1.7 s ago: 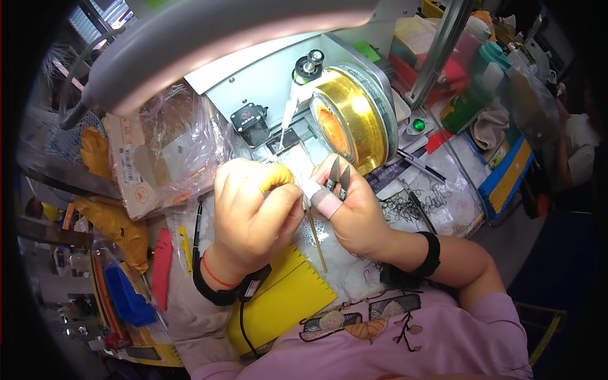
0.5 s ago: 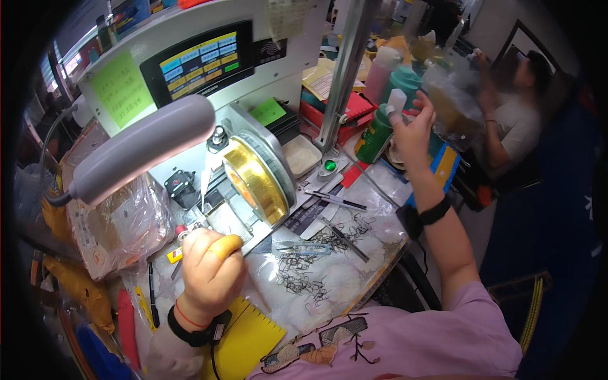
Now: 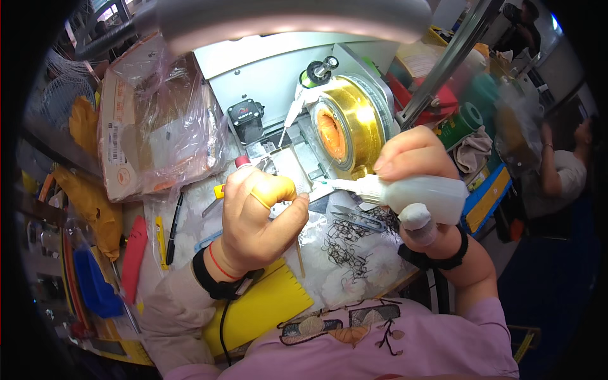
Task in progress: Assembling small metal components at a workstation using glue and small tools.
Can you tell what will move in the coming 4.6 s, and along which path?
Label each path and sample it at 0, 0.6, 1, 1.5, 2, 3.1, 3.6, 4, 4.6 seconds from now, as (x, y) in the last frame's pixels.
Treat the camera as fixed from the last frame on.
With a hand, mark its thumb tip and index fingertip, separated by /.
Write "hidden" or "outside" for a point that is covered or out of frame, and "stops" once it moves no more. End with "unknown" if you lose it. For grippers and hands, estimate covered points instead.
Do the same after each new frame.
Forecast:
translucent white glue bottle: (418, 196) (434, 179) (498, 100) (482, 108) stops
flat metal blade tool: (407, 222) (407, 222) (407, 222) (406, 232) (425, 215) (372, 249) stops
left hand: (294, 205)/(301, 202) (300, 208)/(307, 201) (292, 211)/(301, 201) (312, 222)/(316, 220) (313, 208)/(313, 202) (296, 174)/(298, 172) (315, 138)/(314, 132) (381, 180)/(377, 167) (379, 197)/(382, 190)
right hand: (405, 207)/(391, 176) (464, 184)/(416, 150) (500, 91)/(506, 91) (397, 218)/(393, 216) (376, 217)/(376, 195) (390, 208)/(382, 204) (339, 138)/(329, 116) (404, 176)/(411, 172) (429, 226)/(452, 207)

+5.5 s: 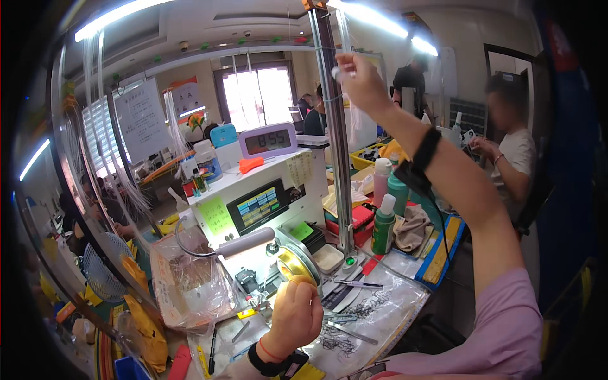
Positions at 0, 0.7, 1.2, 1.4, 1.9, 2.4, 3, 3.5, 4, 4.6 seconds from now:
left hand: (317, 299)/(314, 293) (327, 299)/(327, 295) (337, 307)/(339, 307) (404, 323)/(402, 319) (438, 332)/(439, 325) (428, 334)/(438, 323) (451, 284)/(451, 242) (508, 224)/(501, 181) unknown
right hand: (336, 76)/(338, 63) (344, 37)/(346, 33) (501, 229)/(500, 228) (473, 293)/(474, 287) (451, 319)/(452, 316) (447, 328)/(446, 322) (530, 245)/(528, 243) (451, 264)/(449, 264) (472, 259)/(470, 259) (515, 258)/(511, 260)

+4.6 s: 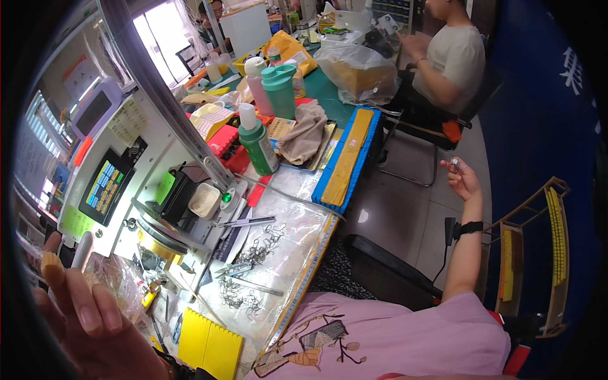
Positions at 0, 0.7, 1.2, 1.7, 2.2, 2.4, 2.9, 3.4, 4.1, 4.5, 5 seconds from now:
right hand: (457, 159)/(453, 161) (332, 159)/(332, 156) (437, 167)/(439, 164) (366, 159)/(367, 157) (307, 238)/(288, 227) (283, 240)/(266, 234) (277, 246)/(266, 239) (278, 241)/(267, 232) (199, 300)/(191, 292) (176, 297)/(178, 296) (158, 266)/(160, 266)

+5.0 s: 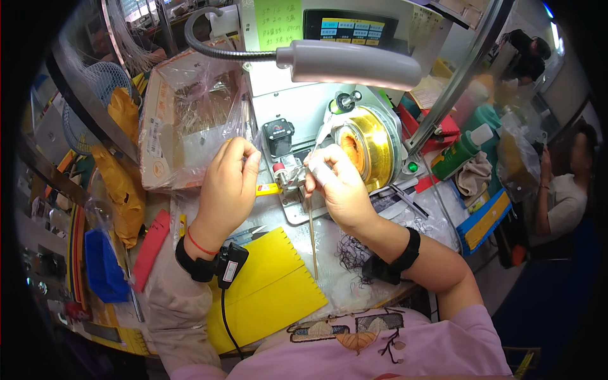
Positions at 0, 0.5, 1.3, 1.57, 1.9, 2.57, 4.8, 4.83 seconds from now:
left hand: (256, 157)/(250, 159) (288, 201)/(270, 173) (298, 194)/(295, 166) (266, 212)/(247, 195) (269, 215)/(249, 196) (274, 206)/(255, 163) (359, 220)/(365, 218) (354, 214)/(358, 212)
right hand: (310, 165)/(309, 165) (308, 168)/(312, 171) (306, 164)/(308, 169) (305, 166)/(310, 171) (309, 160)/(308, 166) (490, 36)/(484, 28) (402, 215)/(394, 200) (406, 205)/(400, 195)

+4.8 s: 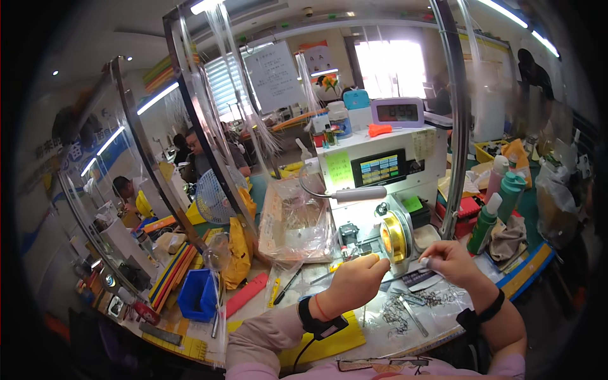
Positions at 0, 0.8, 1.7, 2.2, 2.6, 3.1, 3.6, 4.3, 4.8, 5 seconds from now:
left hand: (385, 271)/(387, 269) (386, 248)/(382, 233) (332, 252)/(329, 255) (338, 255)/(337, 259) (335, 254)/(335, 256) (329, 254)/(329, 257) (324, 260)/(327, 252) (333, 251)/(333, 253) (324, 248)/(326, 243) (315, 250)/(318, 241)
right hand: (425, 268)/(421, 262) (454, 217)/(456, 214) (440, 232)/(441, 231) (454, 222)/(454, 219) (464, 212)/(463, 212) (463, 214)/(462, 211) (454, 220)/(455, 220) (552, 286)/(551, 276) (481, 308)/(485, 289) (449, 324)/(453, 312)

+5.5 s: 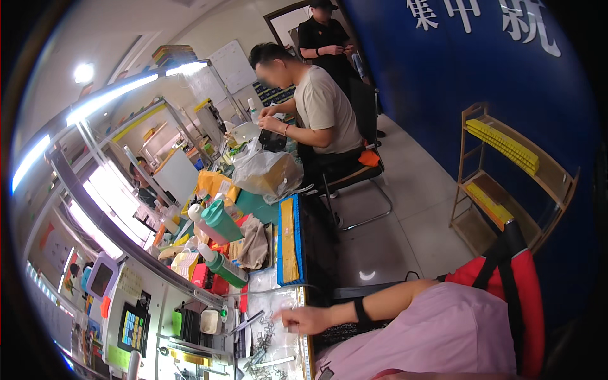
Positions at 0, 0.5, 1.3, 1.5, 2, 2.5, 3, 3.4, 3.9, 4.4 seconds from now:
left hand: outside outside outside outside outside outside outside outside (197, 376)/(189, 372) (177, 330)/(170, 323)
right hand: (289, 330)/(283, 327) (384, 116)/(405, 84) (389, 120)/(393, 97) (383, 126)/(385, 102) (385, 134)/(386, 120) (390, 125)/(397, 108) (371, 137)/(371, 127) (375, 135)/(377, 128) (381, 123)/(378, 102) (553, 66)/(482, 214)

